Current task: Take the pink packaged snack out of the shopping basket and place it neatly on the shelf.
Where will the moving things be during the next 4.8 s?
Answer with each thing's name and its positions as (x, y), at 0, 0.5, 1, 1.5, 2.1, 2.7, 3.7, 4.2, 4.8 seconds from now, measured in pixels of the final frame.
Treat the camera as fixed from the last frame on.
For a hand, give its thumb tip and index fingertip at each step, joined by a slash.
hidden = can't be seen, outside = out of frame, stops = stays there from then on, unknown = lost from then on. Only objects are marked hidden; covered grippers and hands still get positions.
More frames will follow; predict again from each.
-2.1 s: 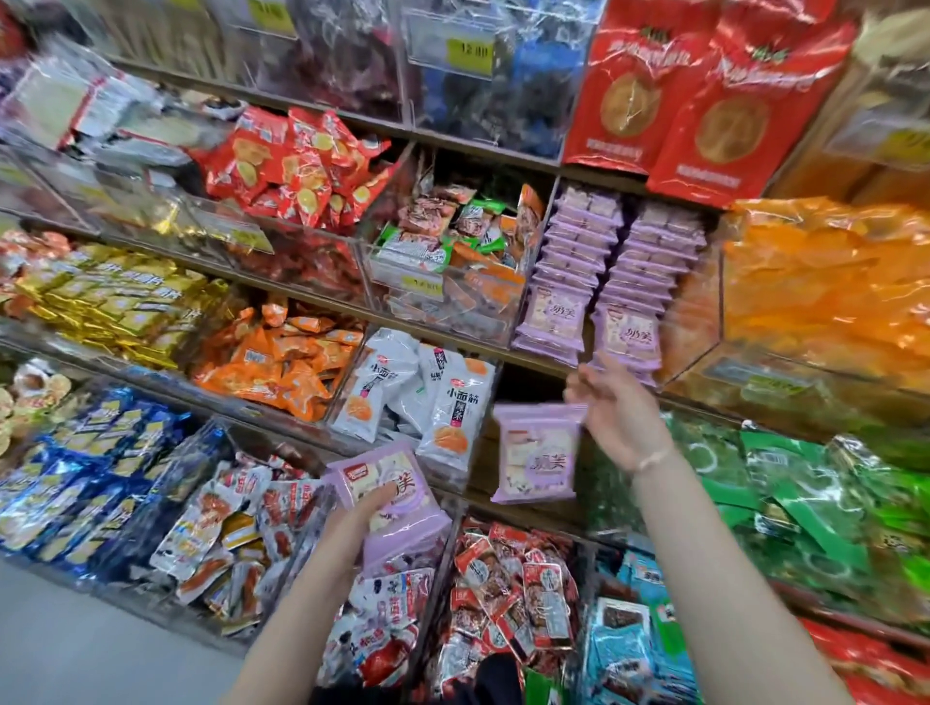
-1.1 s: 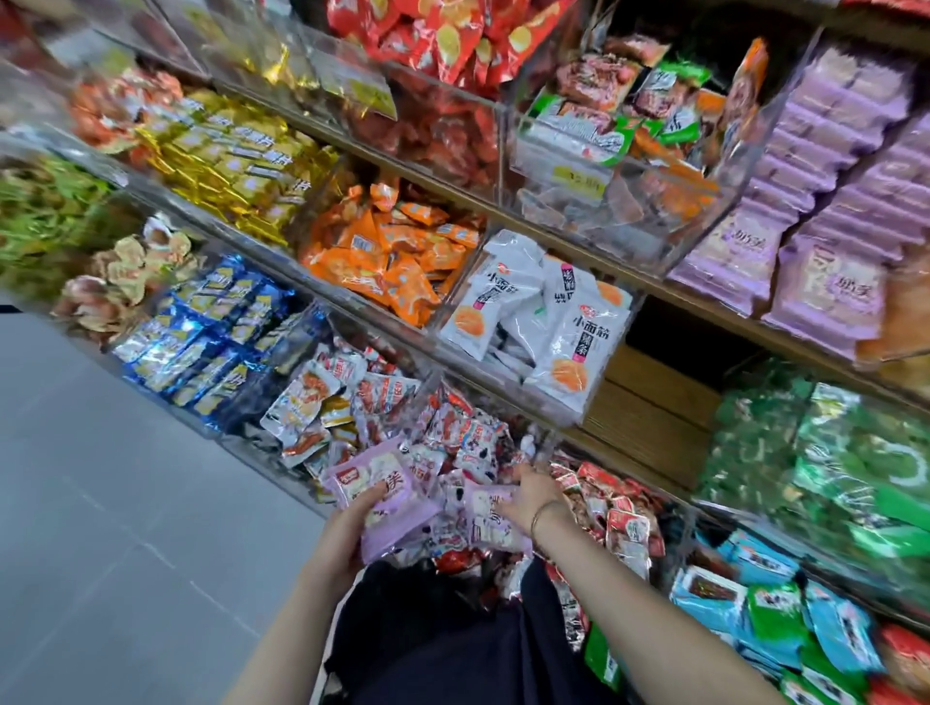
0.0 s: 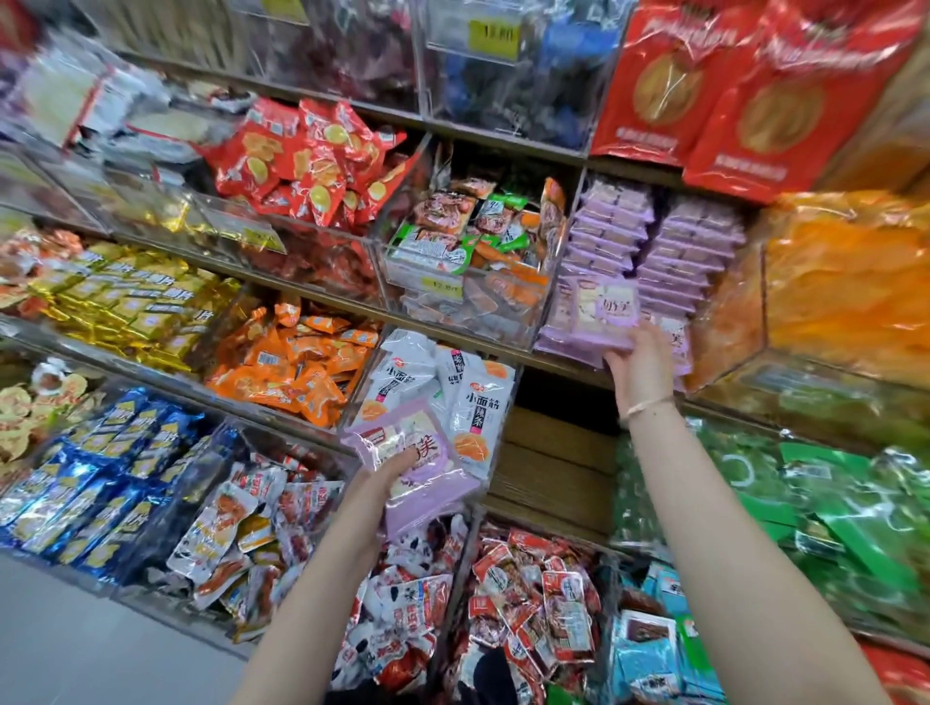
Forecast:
pink snack packet: (603, 311) (584, 305) (585, 309) (585, 309) (585, 309) (585, 309) hidden hidden hidden
pink snack packet: (411, 462) (417, 476) (457, 471) (582, 389) (668, 330) (675, 327) stops
pink snack packet: hidden hidden hidden (442, 482) (425, 488) (464, 487) (591, 290) stops
pink snack packet: hidden hidden hidden hidden hidden hidden (439, 492) (485, 488) (652, 348)
left hand: (418, 452)/(407, 441) (423, 467)/(415, 452) (463, 456)/(464, 453) (421, 454)/(442, 465) (405, 465)/(433, 475) (429, 473)/(474, 485) (416, 484)/(429, 481) (468, 477)/(490, 481) (509, 474)/(494, 423)
right hand: (625, 331)/(628, 314) (589, 319)/(618, 324) (466, 486)/(480, 479) (598, 403)/(584, 406) (669, 368)/(671, 368) (489, 500)/(491, 498) (596, 294)/(616, 305) (472, 527)/(466, 451) (637, 373)/(644, 331)

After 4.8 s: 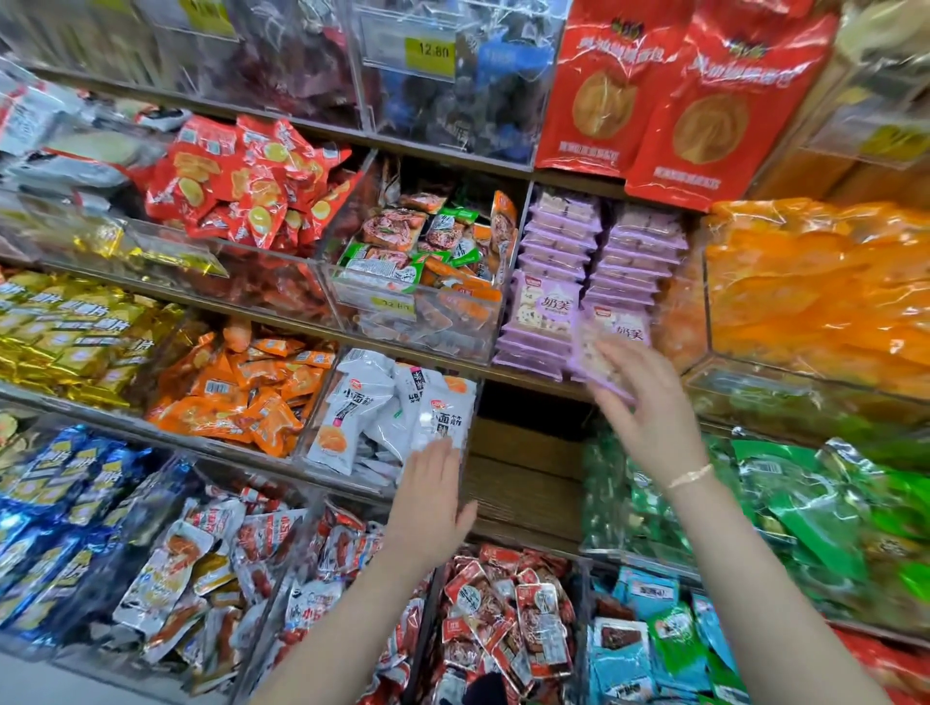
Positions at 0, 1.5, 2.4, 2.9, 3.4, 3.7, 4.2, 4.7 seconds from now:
pink snack packet: (603, 359) (635, 325) hidden hidden hidden hidden hidden hidden
left hand: (473, 492)/(456, 440) (475, 544)/(457, 475) outside outside outside outside outside outside
right hand: (591, 384)/(596, 342) (583, 448)/(607, 395) outside outside outside outside outside outside

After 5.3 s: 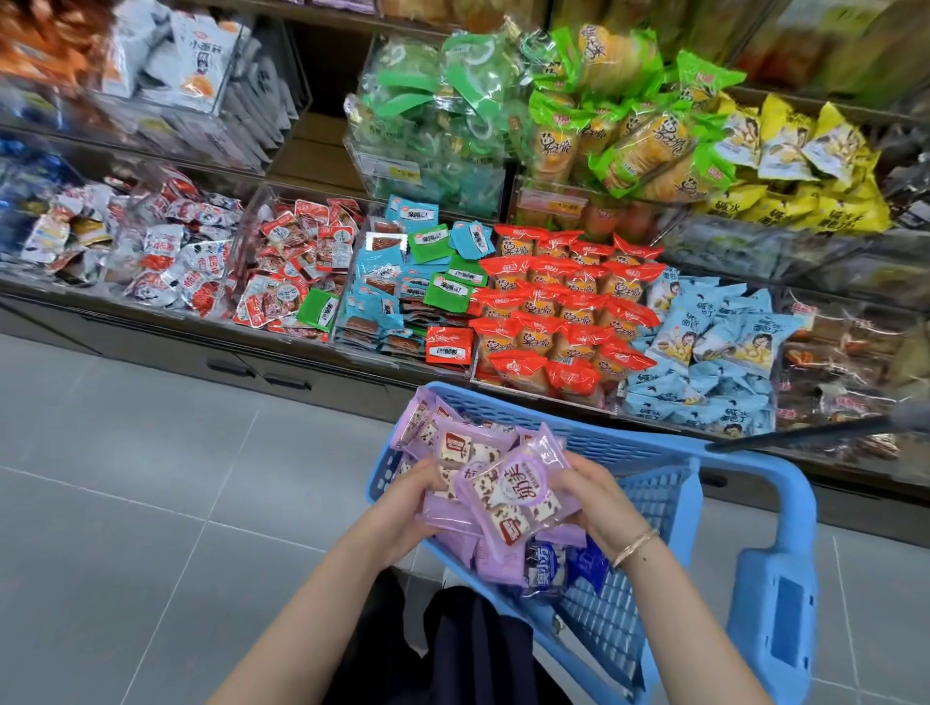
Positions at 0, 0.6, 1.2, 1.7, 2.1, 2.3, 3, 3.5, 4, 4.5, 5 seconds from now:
pink snack packet: (490, 443) (490, 443) (490, 443) (490, 443) (490, 443) (490, 443) (489, 440) (497, 443) (355, 377) (239, 194) outside
pink snack packet: (542, 457) (542, 457) (540, 459) (537, 462) (447, 483) (427, 477) (312, 526) (290, 489) (131, 414) (67, 247) (42, 41)
pink snack packet: (516, 494) (464, 456) (431, 483) (363, 494) (397, 480) hidden hidden hidden hidden hidden hidden
left hand: (453, 492)/(476, 459) (476, 473)/(461, 457) (448, 487)/(432, 472) (361, 484)/(361, 485) (416, 456)/(415, 469) (437, 467)/(435, 467) (313, 524)/(320, 515) (290, 481)/(303, 476) (123, 413)/(148, 408) (61, 236)/(94, 245) (34, 31)/(84, 58)
right hand: (541, 475)/(525, 469) (475, 479)/(499, 486) (537, 474)/(537, 485) (531, 479)/(546, 481) (464, 497)/(454, 499) (442, 495)/(437, 502) (483, 458)/(482, 472) (503, 460)/(505, 467) (365, 403)/(364, 408) (270, 228)/(268, 237) outside/(252, 16)

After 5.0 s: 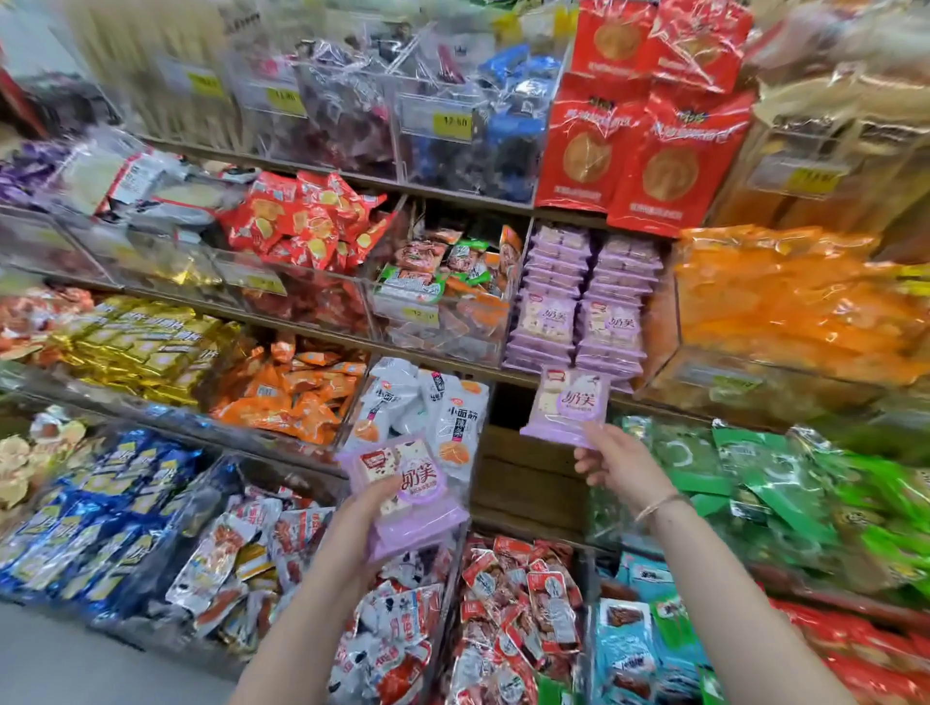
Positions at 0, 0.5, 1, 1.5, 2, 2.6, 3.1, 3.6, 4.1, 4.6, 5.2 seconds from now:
pink snack packet: (567, 406) (543, 290) (538, 289) (526, 269) (526, 269) (526, 269) (526, 269) (526, 269) (526, 269) hidden hidden
pink snack packet: (403, 488) (394, 354) (406, 342) (445, 357) (571, 303) (597, 300) (581, 273) stops
pink snack packet: hidden hidden hidden hidden (442, 417) (434, 422) (484, 421) (498, 421) (574, 298) (557, 299) (553, 293)
pink snack packet: hidden hidden hidden hidden hidden hidden hidden (458, 450) (449, 433) (452, 435) (461, 429)
left hand: (410, 490)/(415, 483) (420, 401)/(424, 402) (427, 394)/(441, 393) (460, 399)/(477, 409) (442, 403)/(447, 405) (432, 410)/(437, 410) (483, 404)/(484, 413) (475, 395)/(486, 411) (436, 423)/(446, 424) (441, 425)/(451, 427) (450, 417)/(462, 420)
right hand: (581, 423)/(571, 434) (566, 307)/(567, 320) (565, 311)/(575, 320) (482, 419)/(487, 433) (604, 337)/(593, 342) (624, 349)/(621, 353) (495, 418)/(504, 423) (517, 420)/(514, 427) (591, 298)/(590, 299) (590, 306)/(590, 307) (545, 331)/(552, 325)

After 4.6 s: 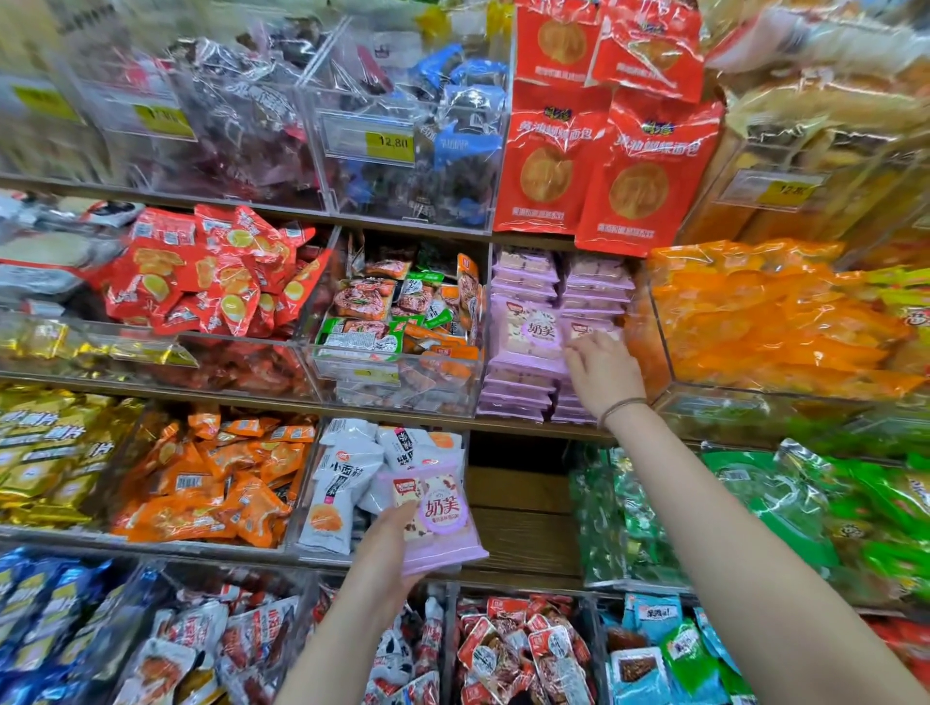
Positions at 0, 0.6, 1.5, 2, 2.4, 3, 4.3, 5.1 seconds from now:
pink snack packet: (434, 517) (444, 510) (594, 333) (599, 331) (593, 329) (600, 329) (600, 329) hidden
left hand: (418, 506)/(429, 502) (429, 497)/(442, 495) (469, 544)/(459, 498) (462, 573)/(454, 527) (463, 572)/(454, 527) (462, 573)/(453, 524) outside outside
right hand: (571, 343)/(567, 341) (533, 388)/(535, 373) (624, 351)/(610, 319) (615, 373)/(598, 332) (566, 392)/(581, 324) (544, 385)/(545, 321) outside/(562, 704) outside

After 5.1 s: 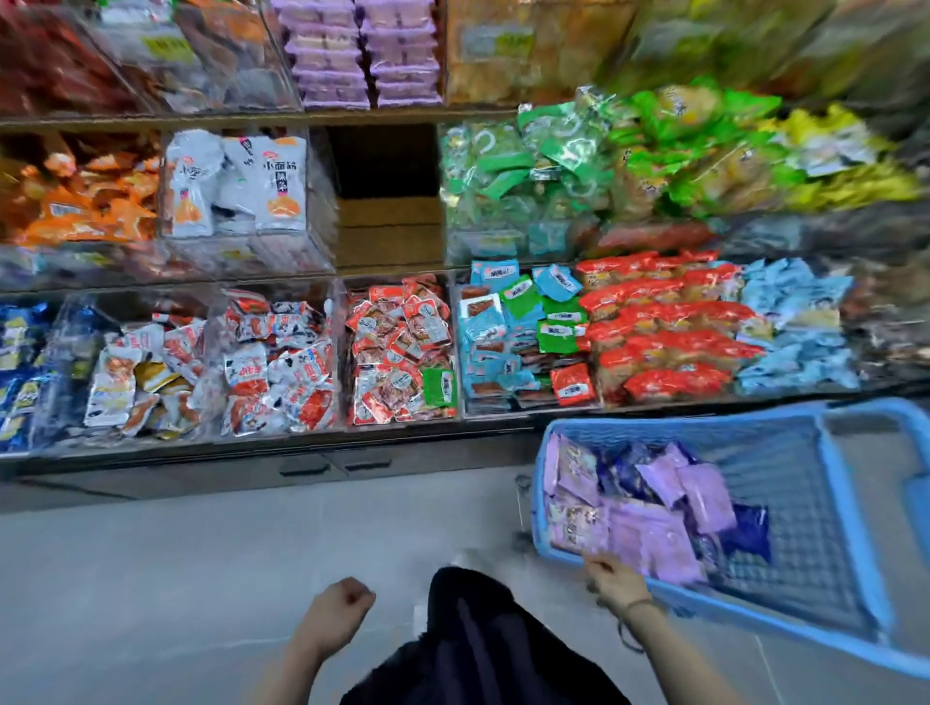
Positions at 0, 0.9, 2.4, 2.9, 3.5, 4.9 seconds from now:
blue wheeled shopping basket: (697, 509) (715, 516) (712, 504) stops
pink snack packet: (628, 535) (628, 535) (597, 545) (565, 567) (582, 535) (614, 568)
pink snack packet: (670, 547) (670, 547) (646, 518) (636, 514) (675, 516) (642, 523)
left hand: (367, 600)/(360, 617) (632, 603)/(604, 556) (615, 543)/(618, 530) (575, 551)/(569, 552) (598, 540)/(593, 536) (676, 536)/(629, 517)
right hand: (591, 574)/(580, 583) (750, 565)/(754, 567) (661, 520)/(657, 525) (650, 522)/(646, 524) (701, 516)/(696, 508) (685, 493)/(685, 494)

